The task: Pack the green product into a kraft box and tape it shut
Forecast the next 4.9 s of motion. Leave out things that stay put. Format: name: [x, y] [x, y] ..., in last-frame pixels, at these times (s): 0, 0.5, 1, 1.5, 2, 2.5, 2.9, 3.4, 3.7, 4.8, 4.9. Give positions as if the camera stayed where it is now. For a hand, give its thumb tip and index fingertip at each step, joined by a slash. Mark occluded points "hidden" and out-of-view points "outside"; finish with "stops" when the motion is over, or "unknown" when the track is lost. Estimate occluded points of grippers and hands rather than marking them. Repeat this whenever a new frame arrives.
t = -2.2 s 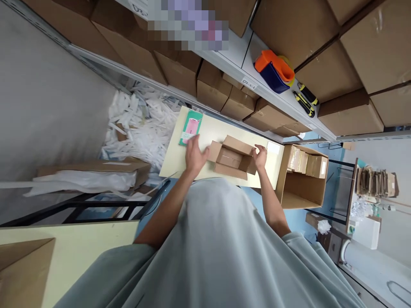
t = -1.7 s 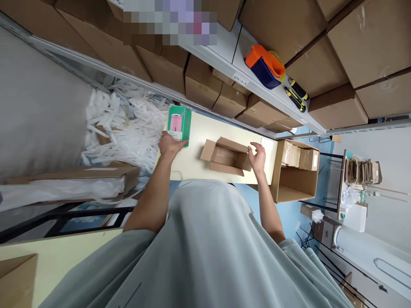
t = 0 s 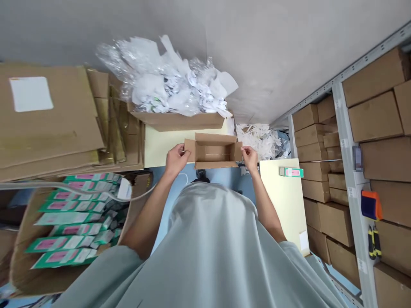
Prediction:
small kraft box: [215, 151] [184, 140] [184, 140] [184, 140] [184, 140] [184, 140] [184, 140] [184, 140] [184, 140] [229, 157] [243, 163]
crumpled white paper wad: hidden hidden hidden [162, 91] [181, 146] [188, 146] [188, 146] [188, 146] [188, 146] [224, 158] [238, 163]
crumpled white paper wad: hidden hidden hidden hidden hidden hidden [204, 91] [204, 80] [200, 131] [233, 159] [246, 166]
left hand: [190, 151]/[190, 147] [153, 131]/[151, 124] [179, 85]/[175, 83] [152, 78]/[150, 76] [175, 138]/[179, 137] [177, 99]/[175, 81] [183, 98]/[181, 87] [173, 75]/[180, 70] [136, 108]/[141, 108] [207, 148]/[206, 149] [225, 153]/[223, 153]
right hand: [241, 146]/[242, 150] [217, 123]/[218, 128] [179, 82]/[185, 95] [174, 89]/[177, 88] [178, 134]/[178, 133] [195, 83]/[198, 79] [202, 95]/[205, 89] [199, 81]/[209, 84] [198, 129]/[205, 129] [250, 169]/[249, 172] [261, 178]/[259, 181]

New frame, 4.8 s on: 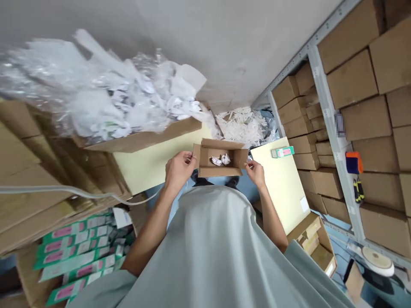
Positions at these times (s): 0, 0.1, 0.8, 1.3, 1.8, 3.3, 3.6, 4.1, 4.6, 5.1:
small kraft box: [220, 159] [237, 161] [296, 183] [295, 182] [301, 182] [286, 183] [286, 183] [284, 177] [216, 158] [166, 158]
green and pink product pack: [283, 151] [283, 151] [283, 151] [284, 152] [285, 151] [284, 184] [288, 183] [285, 177] [215, 159] [167, 157]
crumpled white paper wad: [216, 161] [231, 162] [290, 183] [290, 182] [290, 182] hidden hidden hidden hidden hidden
crumpled white paper wad: [225, 159] [240, 162] [295, 188] [295, 186] [295, 186] hidden hidden hidden hidden hidden
left hand: [194, 157]/[193, 158] [215, 157]/[213, 157] [288, 170]/[286, 169] [285, 160]/[283, 151] [283, 160]/[280, 151] [281, 179]/[283, 178] [285, 171]/[284, 164] [273, 166]/[269, 165] [190, 160]/[188, 162] [138, 168]/[138, 170]
right hand: [245, 163]/[244, 166] [257, 169]/[256, 172] [299, 197]/[296, 200] [302, 195]/[299, 196] [309, 195]/[304, 197] [286, 194]/[289, 187] [296, 197]/[296, 198] [295, 188]/[295, 192] [241, 155]/[242, 159] [199, 147]/[202, 151]

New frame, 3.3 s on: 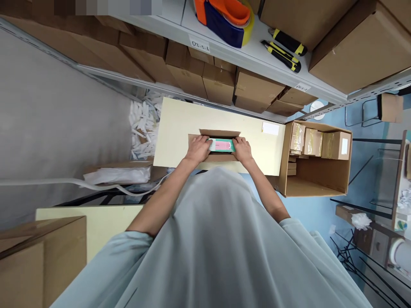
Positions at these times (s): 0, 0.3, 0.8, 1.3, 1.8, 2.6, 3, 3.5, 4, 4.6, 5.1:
small kraft box: [220, 145] [220, 145] [194, 157] [73, 266] outside outside stops
green and pink product pack: [222, 145] [219, 144] [193, 157] [74, 266] outside outside stops
left hand: [208, 150]/[214, 143] [195, 143]/[189, 135] [164, 166]/[164, 167] [66, 289]/[74, 285] outside outside outside outside outside outside outside
right hand: [235, 151]/[232, 140] [243, 145]/[248, 142] [221, 149]/[227, 153] [98, 222]/[110, 219] [61, 263]/[69, 263] outside outside outside/[64, 293] outside outside outside

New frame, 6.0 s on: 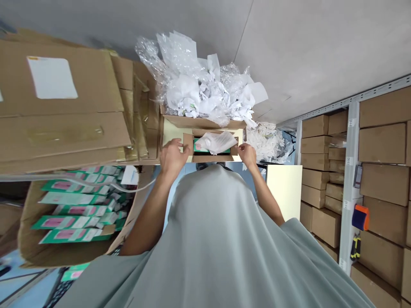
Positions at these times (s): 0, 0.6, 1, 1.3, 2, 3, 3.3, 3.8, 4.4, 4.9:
small kraft box: [212, 145] [240, 168] [275, 196] [290, 210] [292, 211] [288, 211] [290, 211] [294, 210] [293, 210] [304, 215]
green and pink product pack: [211, 148] [242, 163] [301, 205] [331, 232] [374, 244] [374, 244] [374, 244] hidden hidden hidden
white foam wrap sheet: [216, 143] [246, 167] [279, 197] [291, 212] [286, 204] stops
right hand: [238, 147]/[239, 147] [260, 178]/[258, 180] [284, 211]/[280, 212] [294, 226]/[290, 227] [288, 212]/[289, 204] [288, 211]/[288, 206] [296, 227]/[294, 225] [289, 218]/[298, 220] [288, 219]/[288, 219] [293, 220]/[294, 220]

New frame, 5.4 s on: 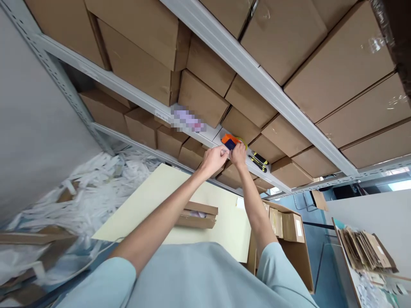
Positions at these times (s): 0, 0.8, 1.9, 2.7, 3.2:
orange and blue tape dispenser: [232, 143] [218, 174] [213, 195] [209, 207] [215, 216]
left hand: [226, 153]/[228, 154] [210, 185]/[210, 186] [207, 215]/[211, 209] [199, 199]/[201, 192] [204, 211]/[204, 217]
right hand: [232, 150]/[236, 145] [219, 182]/[215, 181] [214, 203]/[201, 201] [202, 222]/[207, 213] [213, 236]/[214, 228]

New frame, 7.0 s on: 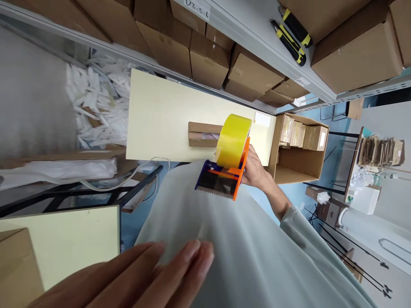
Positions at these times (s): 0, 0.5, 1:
orange and blue tape dispenser: [226, 157] [223, 164] [248, 146]
right hand: [225, 172]/[228, 165] [225, 163]/[228, 166] [236, 152]/[240, 152]

